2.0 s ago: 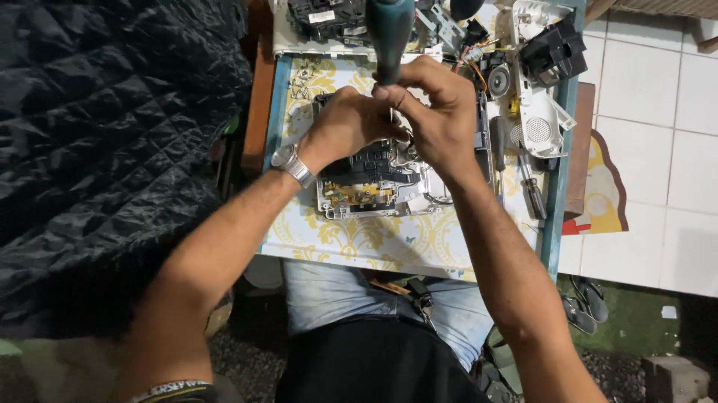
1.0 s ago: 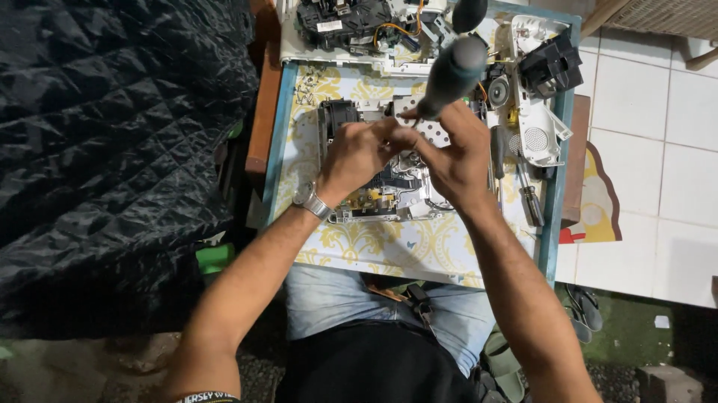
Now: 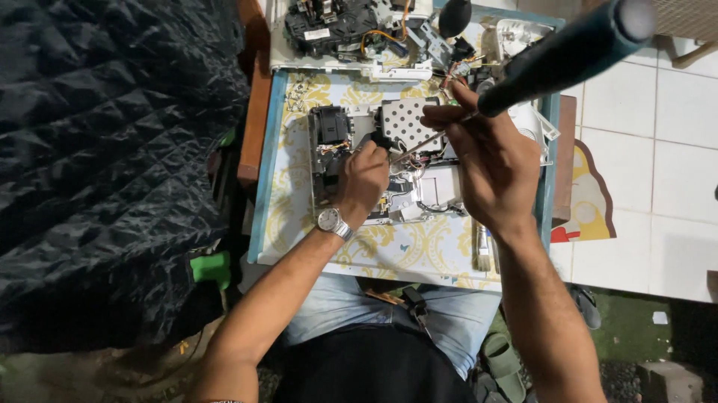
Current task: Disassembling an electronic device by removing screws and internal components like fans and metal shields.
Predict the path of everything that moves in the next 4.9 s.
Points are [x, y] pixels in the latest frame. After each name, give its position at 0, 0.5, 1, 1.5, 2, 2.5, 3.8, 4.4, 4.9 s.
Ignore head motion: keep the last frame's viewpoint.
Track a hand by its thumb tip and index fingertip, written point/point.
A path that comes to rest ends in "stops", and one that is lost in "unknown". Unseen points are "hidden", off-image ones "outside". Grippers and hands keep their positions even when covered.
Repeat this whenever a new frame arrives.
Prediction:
long screwdriver with teal and black handle: [495, 101] [574, 127] [560, 190] [603, 161] [517, 147] [506, 151] stops
black plastic duct assembly with blower fan: [337, 157] [337, 157] [337, 157] [337, 157] [337, 157] [337, 157] [347, 161] [333, 144] [291, 140]
left hand: [381, 157]/[380, 171] [365, 172]/[379, 167] [289, 137]/[289, 141] [292, 129]/[295, 122] [314, 176]/[316, 171] [315, 169]/[316, 160] [346, 129]/[305, 106] [347, 125]/[302, 94] [263, 127]/[270, 124]
right hand: [451, 129]/[459, 87] [511, 148]/[527, 110] [555, 189]/[573, 162] [566, 177]/[575, 164] [497, 164]/[509, 164] [492, 163]/[502, 165] [445, 235]/[443, 232] [443, 233]/[439, 231] [440, 231]/[435, 228]

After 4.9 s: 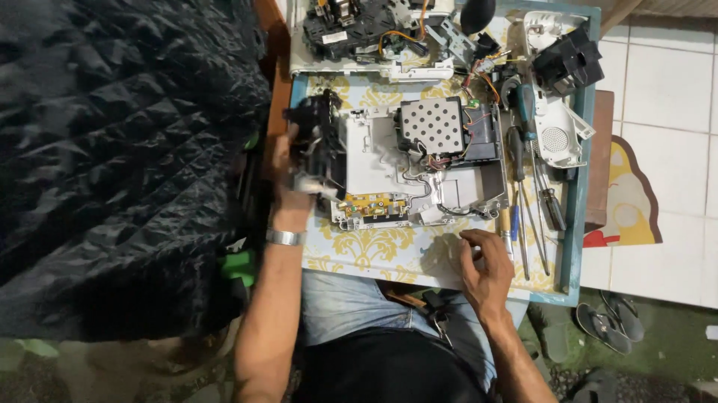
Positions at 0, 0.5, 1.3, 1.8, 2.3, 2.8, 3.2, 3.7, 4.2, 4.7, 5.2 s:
black plastic duct assembly with blower fan: [319, 146] [347, 180] [363, 187] [373, 193] [368, 183] [369, 190] [368, 196] [378, 198] [383, 184] [387, 173] [376, 167]
left hand: [292, 134]/[299, 130] [286, 156]/[295, 139] [304, 186]/[314, 176] [319, 193]/[330, 186] [335, 198]/[347, 195] [377, 192]/[391, 191] [385, 195]/[399, 196] [386, 192]/[398, 195] [372, 198]/[386, 194] [361, 192]/[384, 171] [363, 195]/[376, 176]
right hand: [466, 237]/[461, 234] [466, 247]/[467, 238] [435, 223]/[448, 206] [402, 201]/[425, 178] [393, 212]/[410, 176] [411, 216]/[407, 191] [406, 227]/[412, 183] [402, 223]/[435, 172] [394, 208]/[434, 173] [412, 214]/[434, 178] [393, 232]/[411, 193]

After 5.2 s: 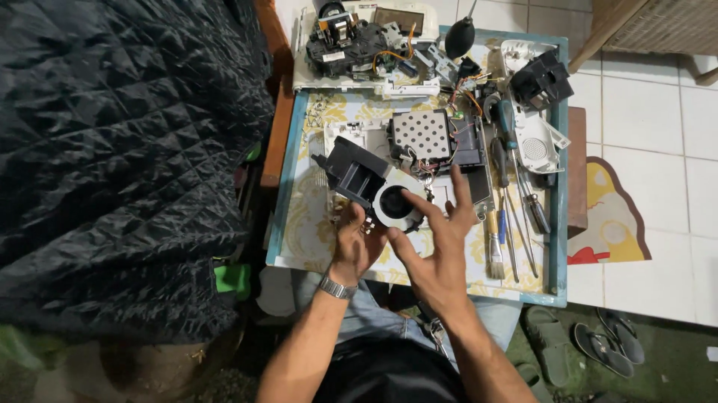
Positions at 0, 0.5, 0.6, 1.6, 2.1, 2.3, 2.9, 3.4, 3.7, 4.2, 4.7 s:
black plastic duct assembly with blower fan: [368, 182] [359, 179] [363, 180] [367, 185] [365, 184] [370, 187] [368, 184] [352, 177] [357, 183] [360, 174] [385, 186]
left hand: [357, 207]/[368, 190] [348, 197]/[363, 180] [351, 200]/[364, 183] [363, 217]/[355, 178] [366, 217]/[350, 174] [375, 221]/[355, 173] [375, 220]/[356, 176] [345, 210]/[341, 178] [349, 214]/[351, 193] [355, 226]/[354, 200] [353, 229]/[370, 228]
right hand: [385, 229]/[401, 194] [387, 222]/[402, 202] [380, 223]/[388, 197] [380, 231]/[403, 200] [384, 229]/[410, 200] [376, 228]/[393, 195] [387, 229]/[398, 193] [408, 223]/[425, 192] [382, 234]/[420, 175] [393, 225]/[405, 213] [400, 236]/[431, 199]

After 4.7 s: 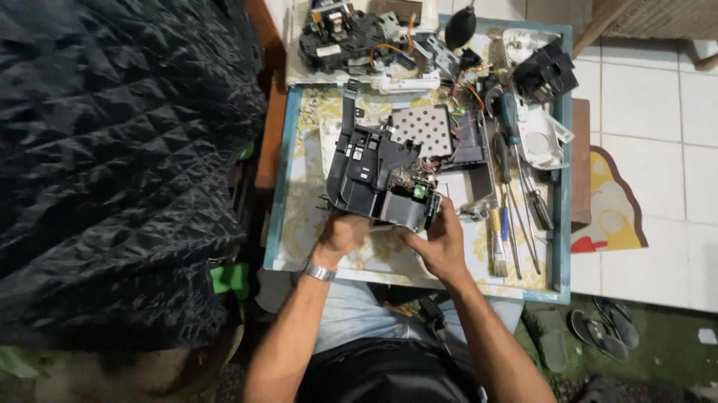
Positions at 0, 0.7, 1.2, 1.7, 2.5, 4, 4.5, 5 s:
black plastic duct assembly with blower fan: [377, 179] [385, 180] [385, 183] [381, 185] [386, 185] [369, 194] [377, 197] [378, 181]
left hand: [345, 223]/[363, 222] [379, 217]/[354, 184] [371, 221]/[366, 216] [371, 215]/[363, 217] [366, 219]/[361, 219] [349, 205]/[345, 213] [332, 224]/[348, 205] [342, 229]/[369, 199]
right hand: [394, 231]/[424, 192] [406, 223]/[428, 185] [411, 221]/[438, 187] [420, 220]/[435, 186] [420, 218]/[433, 182] [432, 213]/[420, 190] [439, 211]/[428, 199] [434, 213]/[421, 206]

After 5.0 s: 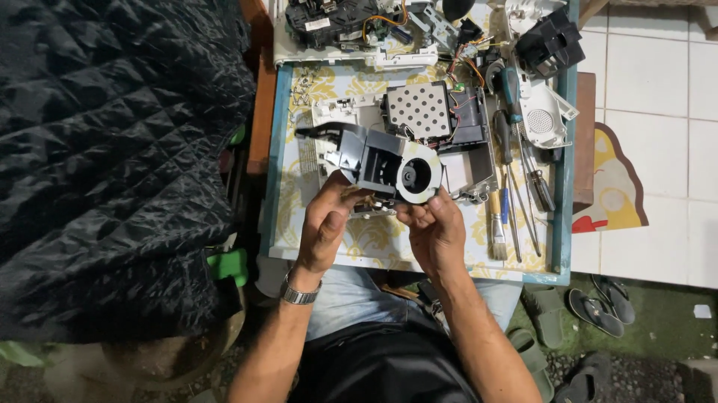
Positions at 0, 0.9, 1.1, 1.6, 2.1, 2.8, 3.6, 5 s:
long screwdriver with teal and black handle: [518, 135] [518, 135] [518, 135] [518, 135] [518, 135] [518, 135] [518, 135] [535, 134]
black plastic duct assembly with blower fan: [379, 166] [431, 153] [436, 164] [449, 191] [441, 173] [440, 181] [432, 180] [410, 173]
left hand: [339, 215]/[368, 184] [412, 214]/[412, 182] [414, 216]/[417, 187] [382, 207]/[373, 174] [386, 201]/[377, 168] [385, 213]/[394, 197] [383, 208]/[386, 191] [370, 202]/[367, 193]
right hand: [438, 199]/[424, 193] [448, 206]/[418, 201] [461, 200]/[416, 198] [428, 203]/[407, 219] [447, 195]/[419, 203] [477, 219]/[480, 223] [507, 224]/[482, 202] [542, 195]/[545, 195]

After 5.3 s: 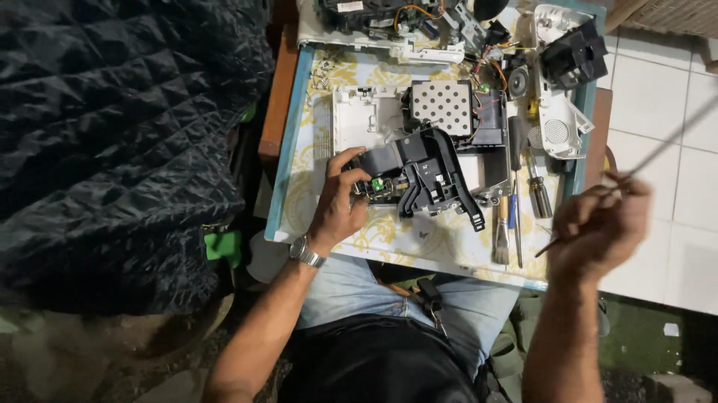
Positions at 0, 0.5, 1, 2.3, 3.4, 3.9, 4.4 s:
long screwdriver with teal and black handle: [662, 149] [620, 159] [547, 134] [475, 136] [485, 140] [484, 125] [485, 108]
black plastic duct assembly with blower fan: [413, 174] [396, 178] [388, 175] [390, 176] [393, 170] stops
left hand: [361, 196]/[367, 178] [355, 200]/[353, 177] [352, 195]/[355, 171] [358, 196]/[356, 173] [354, 195]/[354, 171] [356, 192]/[352, 167] [354, 191]/[356, 166]
right hand: [628, 195]/[612, 179] outside/[680, 137] [682, 98]/[616, 80] [563, 138]/[501, 91] [571, 164]/[472, 133] [526, 144]/[487, 106] [518, 122]/[485, 91]

